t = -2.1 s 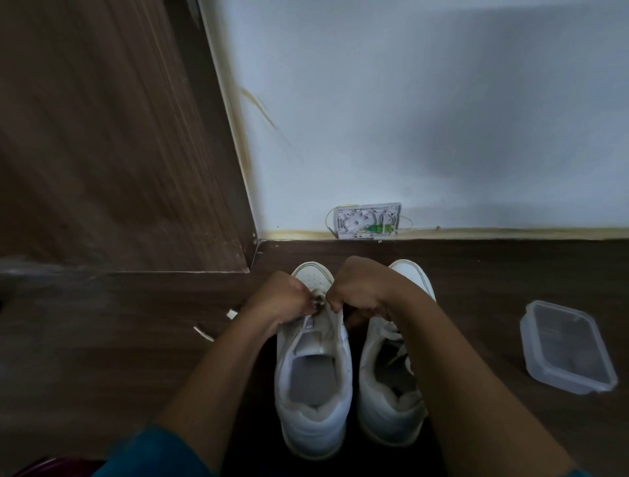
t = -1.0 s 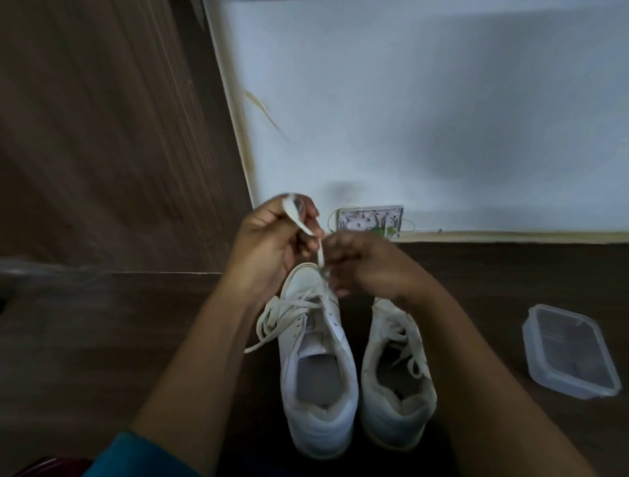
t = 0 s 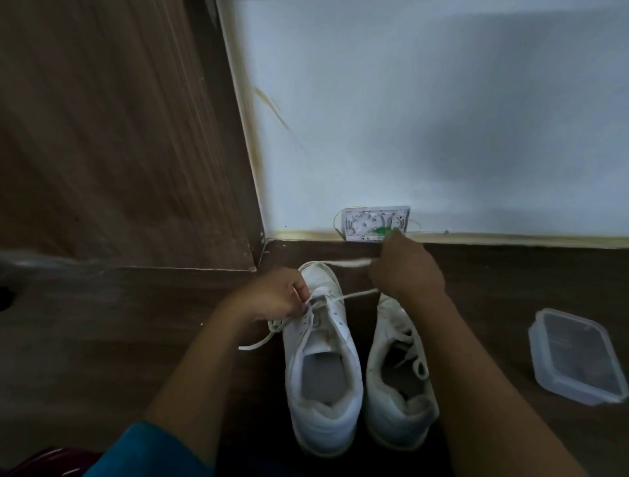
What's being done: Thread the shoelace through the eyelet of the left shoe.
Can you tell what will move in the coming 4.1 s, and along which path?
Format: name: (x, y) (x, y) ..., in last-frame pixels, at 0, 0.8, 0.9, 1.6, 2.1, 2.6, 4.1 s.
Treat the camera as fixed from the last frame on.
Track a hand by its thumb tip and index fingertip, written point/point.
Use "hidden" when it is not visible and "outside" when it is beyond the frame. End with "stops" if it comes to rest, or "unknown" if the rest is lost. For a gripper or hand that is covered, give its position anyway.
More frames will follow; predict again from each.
white flat shoelace: (339, 295) (314, 292) (316, 292) (327, 275) (285, 268) (293, 289) (263, 336)
left hand: (299, 310)/(308, 304) (291, 287)/(307, 283) (294, 288)/(311, 288) (287, 260)/(284, 283) (279, 232)/(260, 259) (290, 283)/(288, 301) (298, 299)/(290, 310)
right hand: (374, 258)/(381, 250) (338, 282)/(342, 302) (334, 276)/(334, 291) (359, 215)/(363, 210) (334, 241)/(338, 239) (311, 289)/(314, 282) (314, 312)/(326, 311)

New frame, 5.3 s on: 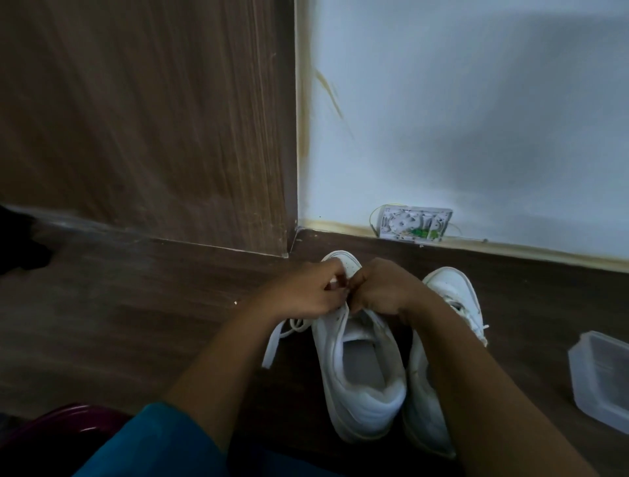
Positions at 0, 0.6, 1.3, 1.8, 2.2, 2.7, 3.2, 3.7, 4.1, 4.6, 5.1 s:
white flat shoelace: (293, 326) (353, 266) (363, 293) (351, 289) (359, 289) (353, 291) (349, 295) (364, 273) (343, 259) (345, 249) (382, 279)
left hand: (346, 288)/(341, 292) (363, 207)/(375, 220) (320, 323)/(329, 291) (269, 291)/(267, 271) (343, 301)/(347, 296) (323, 288)/(334, 289) (342, 275)/(332, 293) (341, 216)/(339, 224) (348, 179)/(361, 201) (302, 168)/(313, 165) (349, 300)/(353, 306)
right hand: (342, 306)/(340, 301) (356, 287)/(344, 280) (380, 229)/(380, 240) (389, 257)/(380, 255) (377, 274)/(379, 259) (376, 295)/(386, 304) (359, 314)/(370, 316) (381, 242)/(390, 251) (349, 242)/(365, 223) (407, 286)/(418, 312) (390, 274)/(411, 264)

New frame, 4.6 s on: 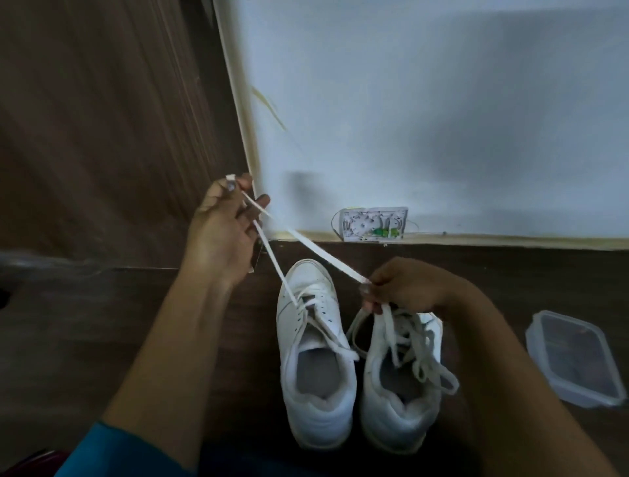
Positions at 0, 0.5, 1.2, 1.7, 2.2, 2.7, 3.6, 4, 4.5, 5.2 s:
white flat shoelace: (290, 261) (334, 285) (324, 298) (323, 298) (322, 296) (320, 277) (324, 264) (307, 311) (299, 300) (310, 297)
left hand: (241, 186)/(247, 182) (306, 309)/(310, 314) (307, 320)/(315, 311) (305, 316)/(315, 308) (313, 290)/(315, 295) (314, 276)/(321, 258) (321, 298)/(333, 290) (312, 245)/(308, 275) (290, 325)/(301, 306) (308, 295)/(313, 299)
right hand: (357, 289)/(367, 314) (339, 279)/(356, 267) (338, 307)/(323, 306) (329, 302)/(321, 293) (328, 337)/(320, 293) (325, 248)/(327, 258) (340, 213)/(338, 217) (322, 297)/(324, 302) (321, 295)/(313, 298) (322, 297)/(324, 300)

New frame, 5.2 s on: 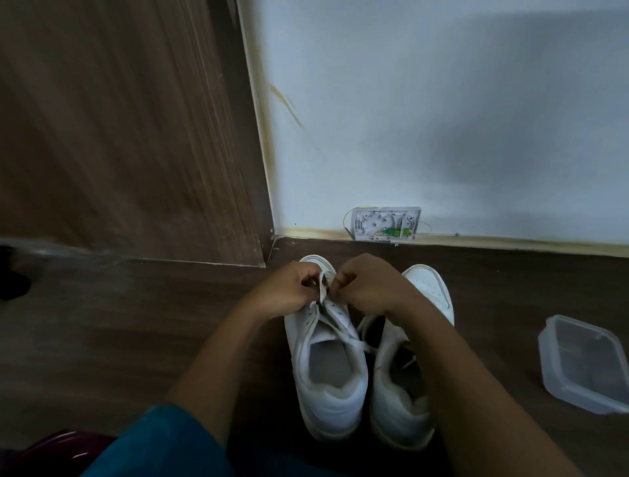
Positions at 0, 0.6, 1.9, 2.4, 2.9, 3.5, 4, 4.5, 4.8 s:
white sneaker: (328, 351) (329, 351) (321, 350) (297, 326) stops
white flat shoelace: (322, 293) (328, 294) (324, 288) (321, 286) (331, 267) (343, 243) (332, 324) (334, 327) (328, 312)
left hand: (319, 291)/(325, 295) (334, 291)/(336, 288) (323, 269)/(322, 273) (324, 270)/(318, 268) (309, 272)/(311, 277) (311, 235)/(298, 251) (322, 258)/(329, 251) (300, 282)/(307, 282) (293, 284)/(301, 278)
right hand: (334, 293)/(336, 296) (336, 290)/(326, 291) (327, 302)/(332, 301) (318, 288)/(319, 260) (365, 235)/(367, 248) (386, 200)/(385, 228) (356, 226)/(341, 220) (377, 230)/(402, 249) (334, 240)/(347, 268)

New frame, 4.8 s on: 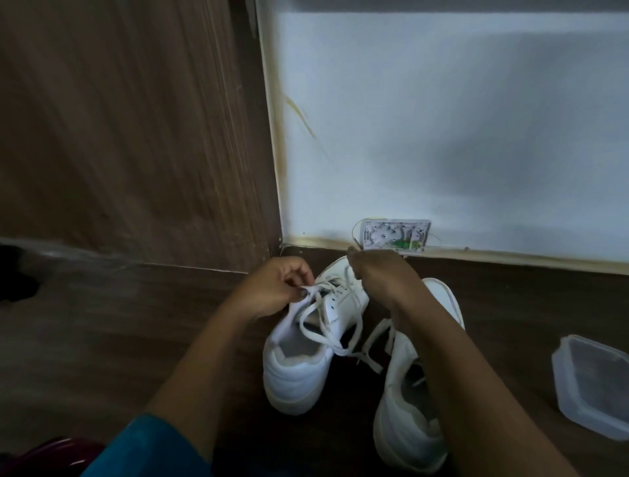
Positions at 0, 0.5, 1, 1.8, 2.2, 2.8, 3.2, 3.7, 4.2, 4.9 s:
white sneaker: (310, 334) (308, 334) (309, 334) (310, 335) (313, 335) (314, 336) (317, 337) (318, 337) (324, 340) (317, 339)
white flat shoelace: (339, 325) (329, 304) (317, 296) (318, 299) (311, 293) (317, 295) (320, 296) (319, 299) (272, 310) (311, 290)
left hand: (302, 294)/(311, 289) (307, 293)/(318, 288) (301, 297)/(313, 283) (298, 294)/(309, 290) (283, 273)/(295, 276) (301, 288)/(304, 296) (312, 293)/(324, 284) (307, 297)/(300, 303) (275, 262)/(275, 266) (286, 279)/(286, 286)
right hand: (347, 252)/(359, 280) (361, 228)/(327, 264) (337, 280)/(318, 278) (316, 283)/(325, 295) (313, 314)/(332, 285) (310, 318)/(334, 281) (317, 321)/(332, 280) (336, 347)/(336, 294) (341, 337)/(350, 327) (338, 277)/(344, 300)

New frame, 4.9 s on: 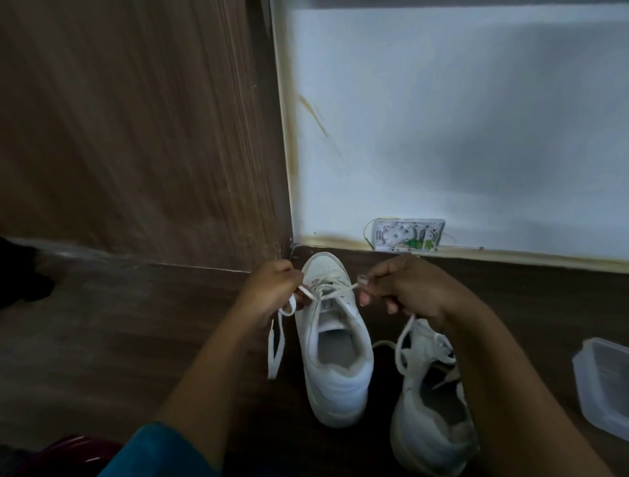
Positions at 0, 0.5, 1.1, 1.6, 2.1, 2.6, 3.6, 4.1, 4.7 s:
white flat shoelace: (326, 292) (355, 254) (322, 268) (309, 323) (312, 324) (317, 325) (344, 266) (359, 251) (337, 258)
left hand: (299, 280)/(300, 288) (335, 249)/(335, 264) (295, 255)/(287, 272) (319, 285)/(319, 294) (341, 291)/(341, 293) (339, 300)/(343, 301) (342, 220)/(347, 227) (344, 241)/(353, 255) (336, 220)/(347, 233)
right hand: (354, 279)/(361, 302) (370, 243)/(378, 268) (366, 251)/(363, 266) (339, 318)/(345, 303) (355, 295)/(353, 295) (356, 294)/(352, 298) (346, 272)/(337, 272) (371, 238)/(374, 230) (330, 275)/(329, 278)

